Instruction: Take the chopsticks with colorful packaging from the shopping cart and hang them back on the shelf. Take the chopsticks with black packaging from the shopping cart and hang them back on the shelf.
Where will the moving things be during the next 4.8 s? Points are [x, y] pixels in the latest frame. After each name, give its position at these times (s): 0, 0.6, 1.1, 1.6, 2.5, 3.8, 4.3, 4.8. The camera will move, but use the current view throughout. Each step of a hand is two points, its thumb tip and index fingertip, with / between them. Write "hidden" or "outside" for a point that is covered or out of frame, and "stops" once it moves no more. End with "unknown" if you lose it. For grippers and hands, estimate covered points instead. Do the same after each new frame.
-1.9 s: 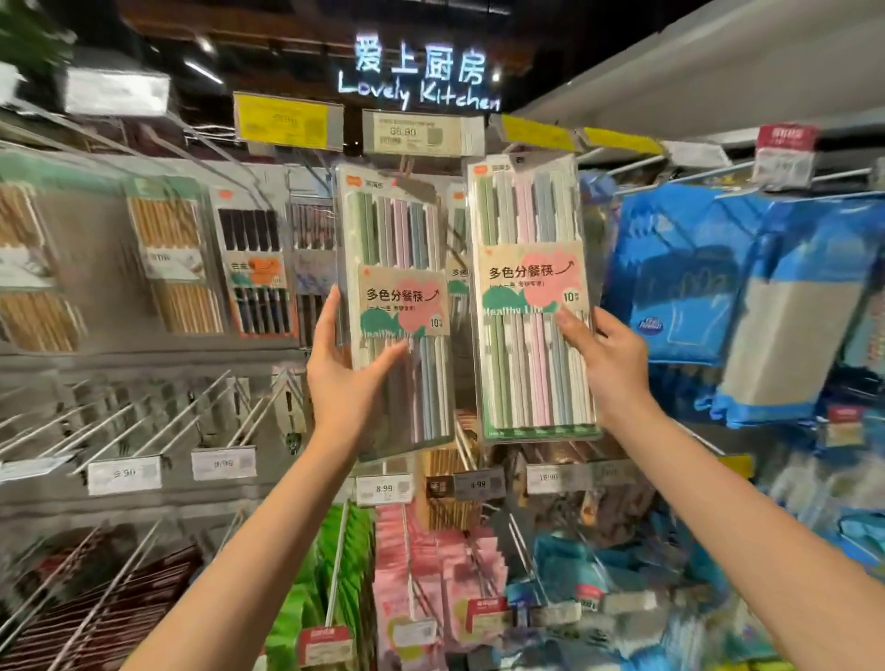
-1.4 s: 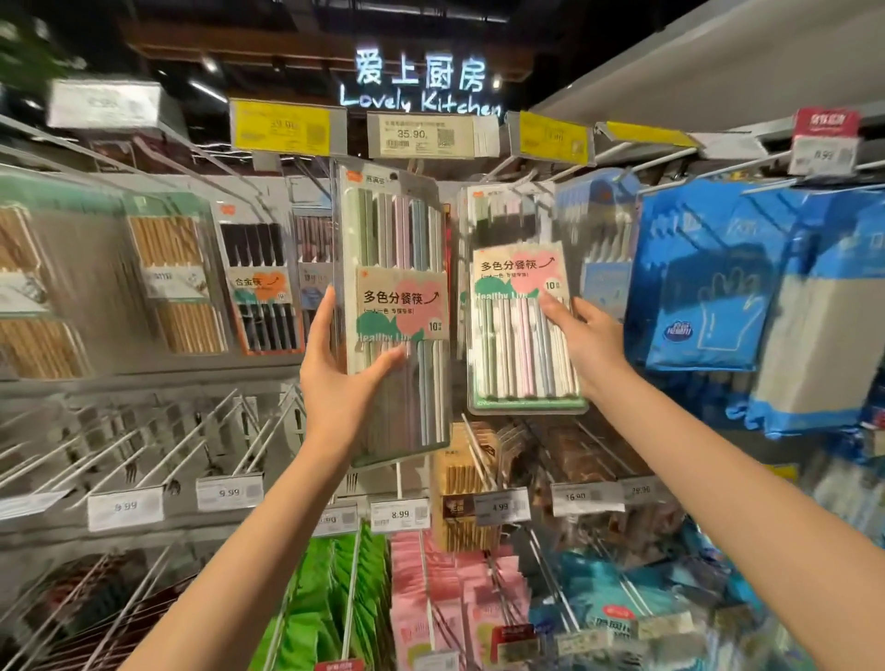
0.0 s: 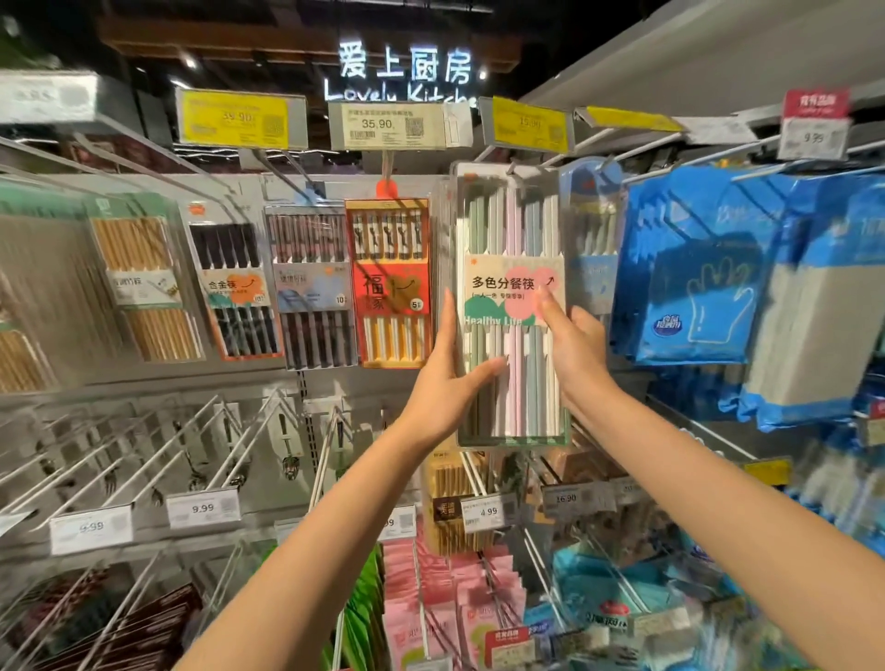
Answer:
pastel multicolor chopstick pack: [512, 307] [479, 292] [436, 318] stops
left hand: [501, 362]/[450, 289] [457, 391]/[436, 352] [380, 570]/[395, 552] outside unknown
right hand: [541, 289]/[533, 305] [506, 289]/[523, 309] [451, 444]/[447, 458] outside unknown

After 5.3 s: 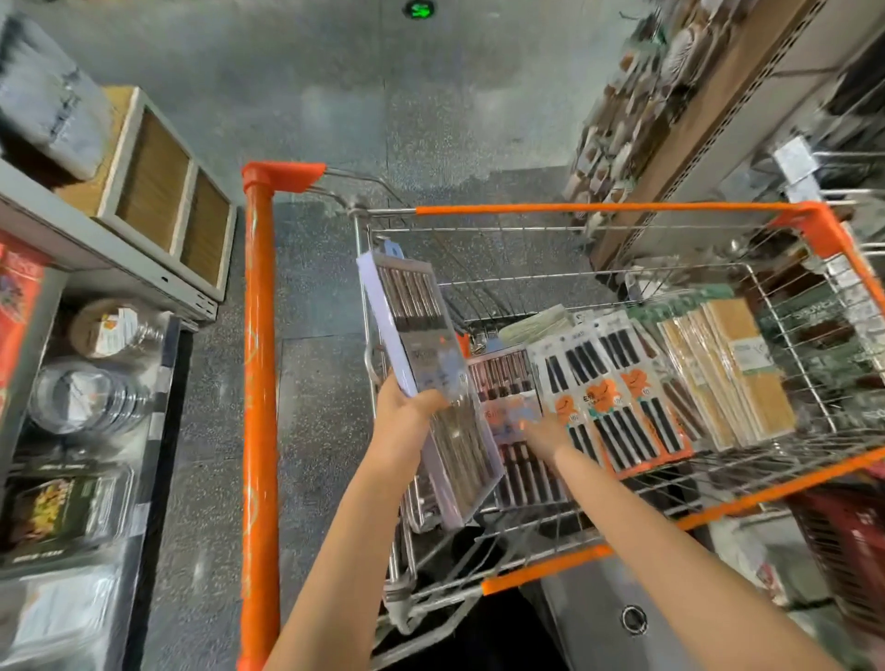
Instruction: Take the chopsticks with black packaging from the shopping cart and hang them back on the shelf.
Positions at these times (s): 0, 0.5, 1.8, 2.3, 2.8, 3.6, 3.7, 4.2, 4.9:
black chopstick pack with blue-gray label: [431, 380] [437, 387] [618, 448] hidden hidden hidden hidden hidden hidden
black chopstick pack with blue-gray label: [514, 426] [514, 426] outside hidden hidden hidden hidden hidden hidden
left hand: [446, 402]/[445, 363] [453, 405]/[455, 377] [612, 453]/[607, 432] unknown
right hand: [521, 411]/[531, 414] [533, 463]/[547, 457] outside unknown

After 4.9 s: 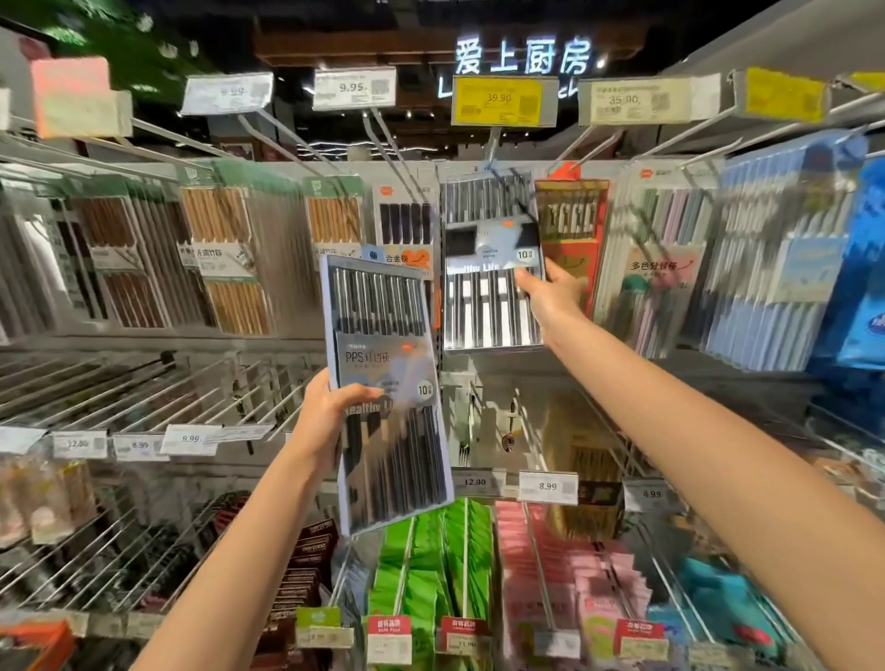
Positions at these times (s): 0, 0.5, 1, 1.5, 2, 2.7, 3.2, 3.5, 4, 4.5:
black chopstick pack with blue-gray label: [387, 387] [407, 410] [477, 375] [510, 267] [499, 256] [485, 266] [477, 271] stops
left hand: [381, 396]/[384, 372] [403, 415]/[403, 387] [458, 401]/[451, 349] [476, 349]/[445, 269] [466, 297]/[436, 260] [428, 358]/[432, 332] [290, 669]/[325, 635] outside unknown
right hand: [518, 269]/[534, 257] [486, 335]/[500, 336] [522, 351]/[527, 394] [560, 238]/[541, 267] [536, 227]/[530, 241] [496, 318]/[522, 332] [415, 444]/[410, 445] [105, 617]/[105, 625] outside outside

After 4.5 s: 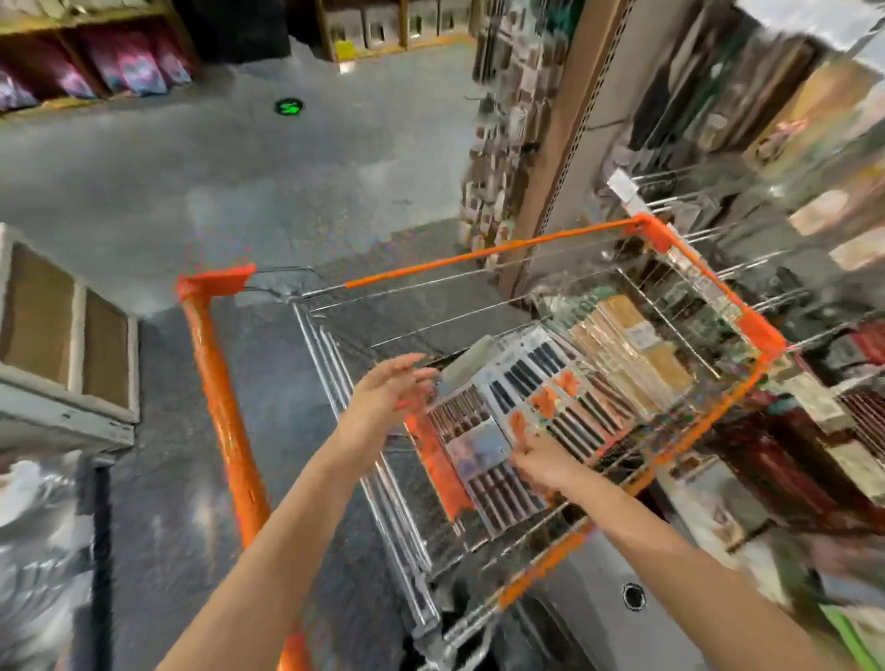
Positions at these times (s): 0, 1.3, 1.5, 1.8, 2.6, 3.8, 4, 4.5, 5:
black chopstick pack with blue-gray label: [481, 457] [486, 426] [449, 424] [407, 418] [409, 419] outside hidden hidden hidden
left hand: [421, 375]/[427, 361] [414, 381]/[406, 381] [429, 368]/[421, 375] [414, 401]/[390, 383] [418, 405]/[403, 383] outside unknown
right hand: [514, 455]/[511, 454] [518, 416]/[512, 427] [494, 422]/[476, 433] [492, 430]/[500, 434] [494, 425]/[509, 445] unknown

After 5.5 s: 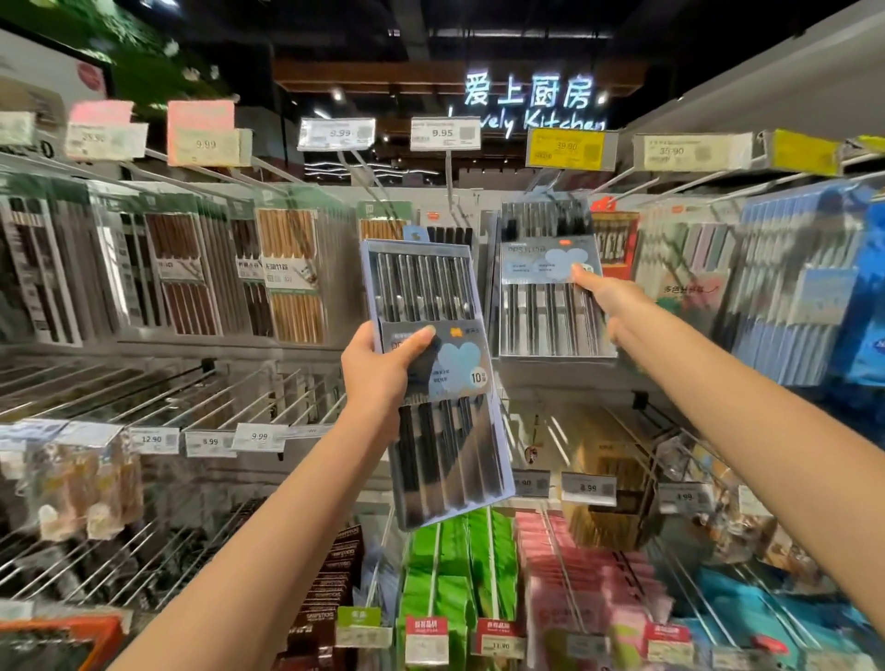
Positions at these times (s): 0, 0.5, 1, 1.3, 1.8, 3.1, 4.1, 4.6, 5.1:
black chopstick pack with blue-gray label: [436, 379] [442, 387] [511, 376] [562, 298] [557, 321] [526, 286] stops
black chopstick pack with blue-gray label: [552, 274] [538, 288] [536, 233] hidden hidden hidden hidden hidden hidden
left hand: [429, 328]/[409, 337] [452, 340]/[436, 346] [506, 344]/[470, 315] [529, 358]/[505, 300] [538, 386]/[507, 332] [373, 431]/[381, 409] outside outside outside
right hand: [568, 257]/[592, 279] [556, 340]/[564, 346] [549, 379]/[546, 361] [601, 297]/[620, 287] [596, 313]/[598, 291] [528, 380]/[533, 370] outside outside outside

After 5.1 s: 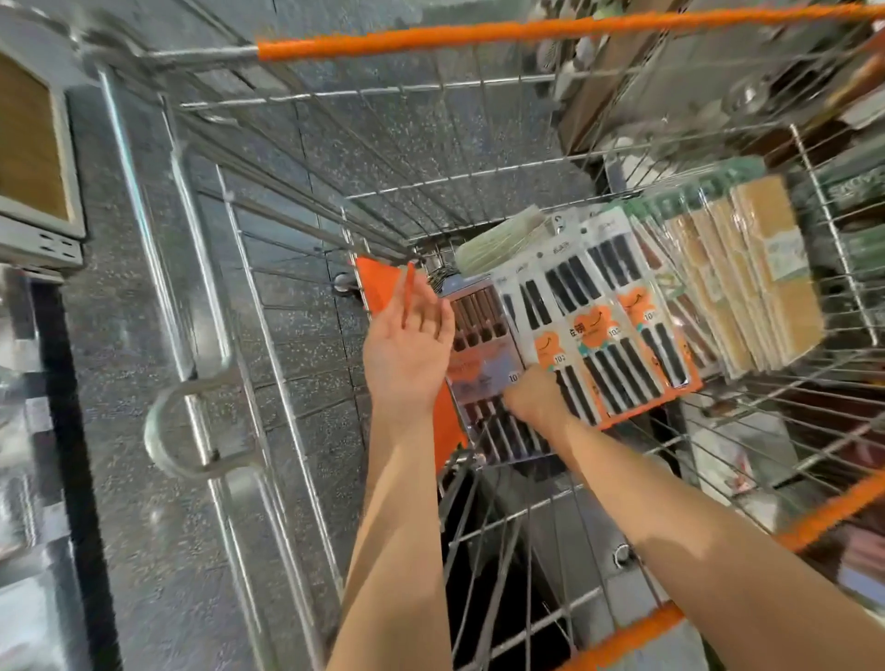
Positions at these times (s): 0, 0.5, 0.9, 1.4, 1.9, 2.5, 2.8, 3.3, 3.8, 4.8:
black chopstick pack with blue-gray label: [488, 371] [491, 378] [506, 317] [425, 300] [418, 294] [492, 258] [764, 281] hidden hidden hidden
black chopstick pack with blue-gray label: hidden hidden [486, 394] [486, 394] [482, 375] outside hidden hidden hidden hidden
left hand: [413, 295]/[419, 267] [419, 300]/[425, 281] [414, 312]/[425, 306] [443, 317]/[421, 300] [434, 319]/[405, 297] [545, 309]/[494, 282] outside/[811, 312] unknown
right hand: [510, 386]/[522, 385] [496, 397]/[516, 398] [557, 289]/[548, 307] [538, 318]/[532, 327] [495, 395]/[514, 403] [708, 312]/[700, 336] outside unknown

